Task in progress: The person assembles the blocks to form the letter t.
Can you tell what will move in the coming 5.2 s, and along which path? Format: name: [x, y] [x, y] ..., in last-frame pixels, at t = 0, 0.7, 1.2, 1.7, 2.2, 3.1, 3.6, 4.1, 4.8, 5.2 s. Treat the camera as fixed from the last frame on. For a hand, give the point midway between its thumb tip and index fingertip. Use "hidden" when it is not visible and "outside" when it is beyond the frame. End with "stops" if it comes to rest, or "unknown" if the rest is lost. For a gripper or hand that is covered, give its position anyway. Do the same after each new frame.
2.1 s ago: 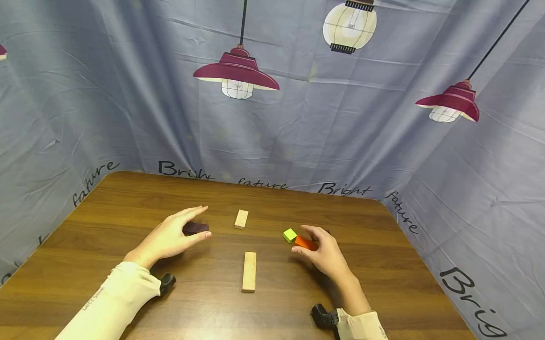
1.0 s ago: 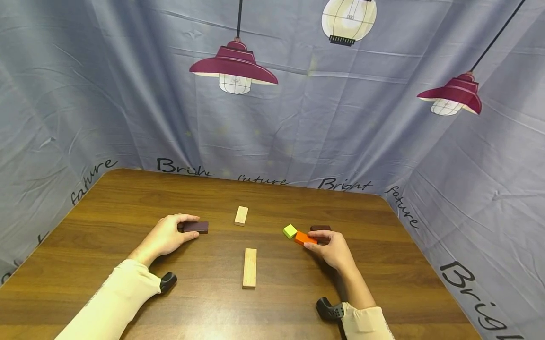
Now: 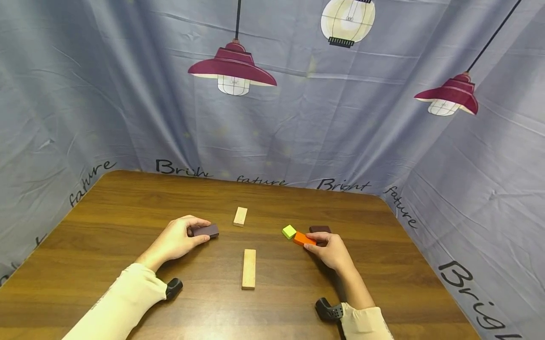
dark purple block: [206, 231] [233, 235] [238, 241] stops
left hand: [214, 231] [240, 236] [247, 241] [247, 244] [250, 245] [254, 247] stops
right hand: [311, 242] [311, 243] [311, 243] [311, 243] [311, 243] [311, 242] [324, 230] [325, 227] [325, 234] [327, 230]

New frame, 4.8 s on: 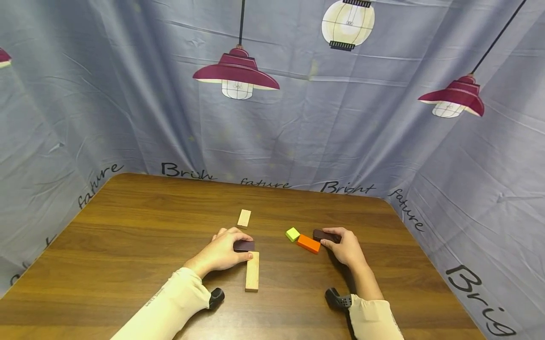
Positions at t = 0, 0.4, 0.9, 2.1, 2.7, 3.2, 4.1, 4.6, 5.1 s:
dark brown block: [325, 236] [327, 233] [312, 231] [271, 249] [266, 247] stops
left hand: [258, 250] [258, 250] [258, 250] [258, 250] [258, 250] [258, 250] [251, 230] [245, 219] [250, 216]
right hand: [329, 237] [331, 233] [315, 232] [272, 252] [265, 252] stops

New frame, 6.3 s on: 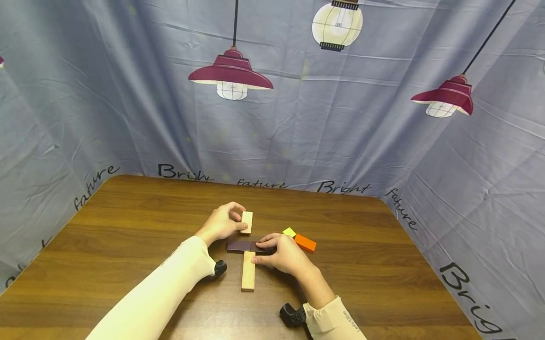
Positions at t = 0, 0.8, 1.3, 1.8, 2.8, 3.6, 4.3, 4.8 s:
left hand: [251, 218] [256, 229] [255, 230] [250, 233] [255, 246] stops
right hand: [259, 255] [259, 255] [258, 254] [259, 254] [259, 254] [273, 233] [290, 228] [293, 233]

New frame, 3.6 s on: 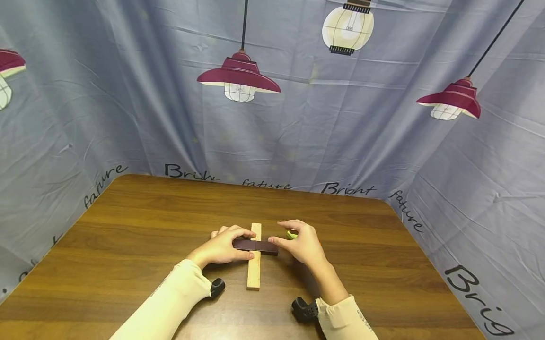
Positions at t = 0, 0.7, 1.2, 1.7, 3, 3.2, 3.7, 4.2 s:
yellow-green square block: [292, 234] [292, 234] [293, 234] [294, 231] [263, 280] [259, 288] [256, 297] [255, 298]
right hand: [278, 233] [295, 228] [298, 234] [297, 232] [268, 284] [263, 293] [261, 303] [260, 307]

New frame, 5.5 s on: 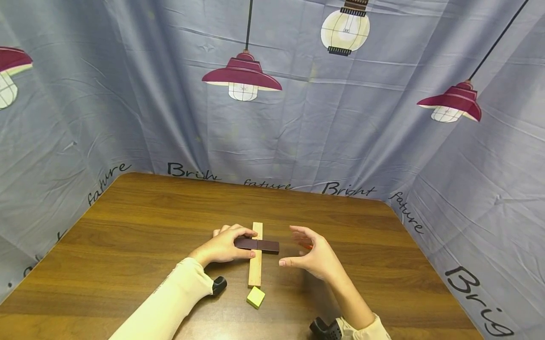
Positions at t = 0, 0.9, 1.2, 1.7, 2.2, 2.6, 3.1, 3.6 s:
orange block: [307, 245] [307, 245] [310, 241] [310, 243] [302, 249] [291, 264] [281, 281] [279, 289]
right hand: [289, 245] [318, 239] [315, 242] [315, 246] [307, 253] [298, 269] [287, 288] [284, 295]

